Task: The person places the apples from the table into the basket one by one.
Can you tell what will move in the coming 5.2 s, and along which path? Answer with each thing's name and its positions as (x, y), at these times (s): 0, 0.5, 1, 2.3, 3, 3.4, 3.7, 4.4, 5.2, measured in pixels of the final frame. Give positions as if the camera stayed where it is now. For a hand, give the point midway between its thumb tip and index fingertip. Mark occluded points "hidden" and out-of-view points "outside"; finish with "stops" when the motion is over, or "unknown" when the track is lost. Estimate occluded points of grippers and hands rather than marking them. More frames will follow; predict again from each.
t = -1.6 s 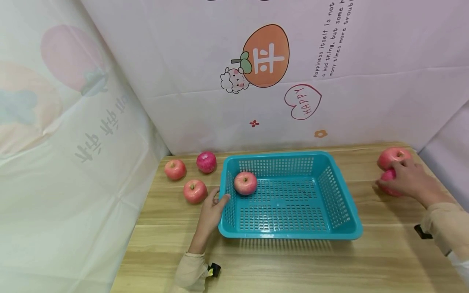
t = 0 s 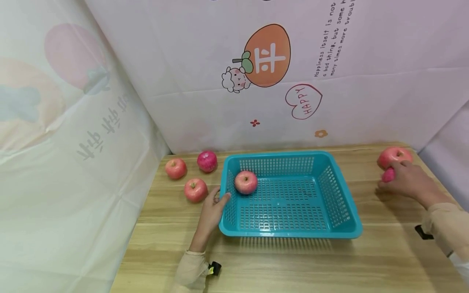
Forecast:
magenta pomegranate-like fruit: (394, 178) (389, 173) (381, 169) (365, 167) (358, 167) (354, 167) (349, 167) (339, 168) (327, 169)
right hand: (389, 177) (386, 170) (376, 169) (359, 166) (353, 166) (349, 166) (345, 167) (334, 168) (321, 169)

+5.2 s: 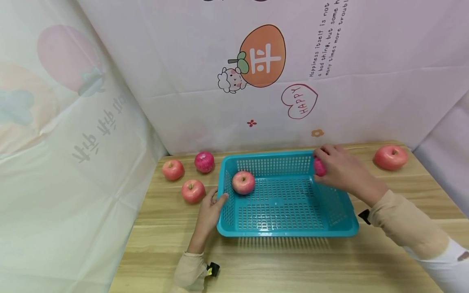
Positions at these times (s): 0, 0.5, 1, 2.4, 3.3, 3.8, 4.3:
magenta pomegranate-like fruit: (324, 168) (318, 169) (315, 171) (297, 179) (284, 187) (278, 192) (271, 196)
right hand: (318, 168) (313, 170) (309, 171) (292, 180) (279, 188) (273, 195) (266, 199)

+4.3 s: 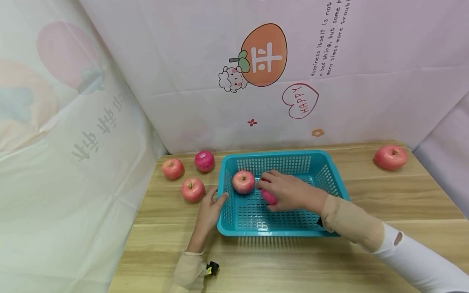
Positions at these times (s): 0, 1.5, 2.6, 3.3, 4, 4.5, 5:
magenta pomegranate-like fruit: (272, 195) (254, 208) (247, 213) stops
right hand: (267, 199) (250, 213) (245, 219) (243, 218) (242, 215) stops

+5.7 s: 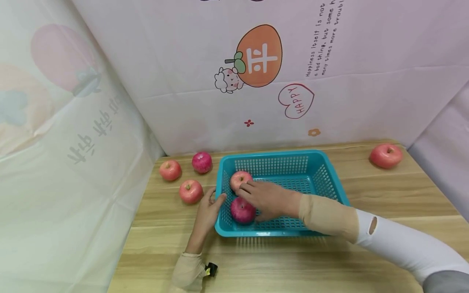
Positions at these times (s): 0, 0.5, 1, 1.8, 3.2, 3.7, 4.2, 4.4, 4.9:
right hand: (250, 208) (259, 197) (271, 190) (293, 173) (357, 146) (368, 145) (379, 147) stops

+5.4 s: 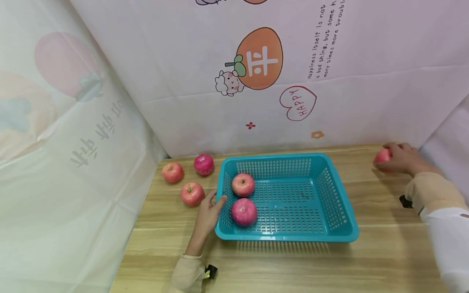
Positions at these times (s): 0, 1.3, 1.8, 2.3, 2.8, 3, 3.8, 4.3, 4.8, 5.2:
large red apple: (388, 158) (387, 159) (388, 158) (382, 154) (375, 151) (373, 150) (362, 150) (354, 150) (345, 150) (339, 151)
right hand: (387, 154) (385, 158) (385, 157) (379, 153) (372, 152) (369, 151) (358, 151) (348, 152) (340, 152) (334, 153)

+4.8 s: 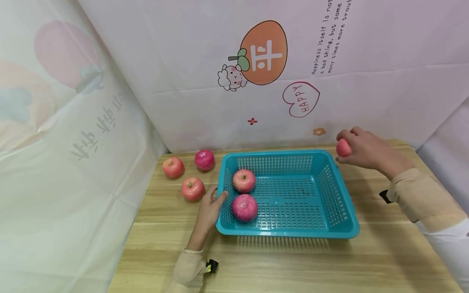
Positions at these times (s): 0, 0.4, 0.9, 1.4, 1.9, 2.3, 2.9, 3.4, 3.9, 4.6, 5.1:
large red apple: (348, 148) (342, 149) (335, 150) (327, 150) (317, 151) (310, 154) (298, 162) (293, 167) (288, 170) (277, 176) (272, 179)
right hand: (343, 150) (337, 151) (330, 152) (321, 152) (312, 154) (305, 156) (294, 166) (288, 170) (283, 176) (274, 182) (268, 184)

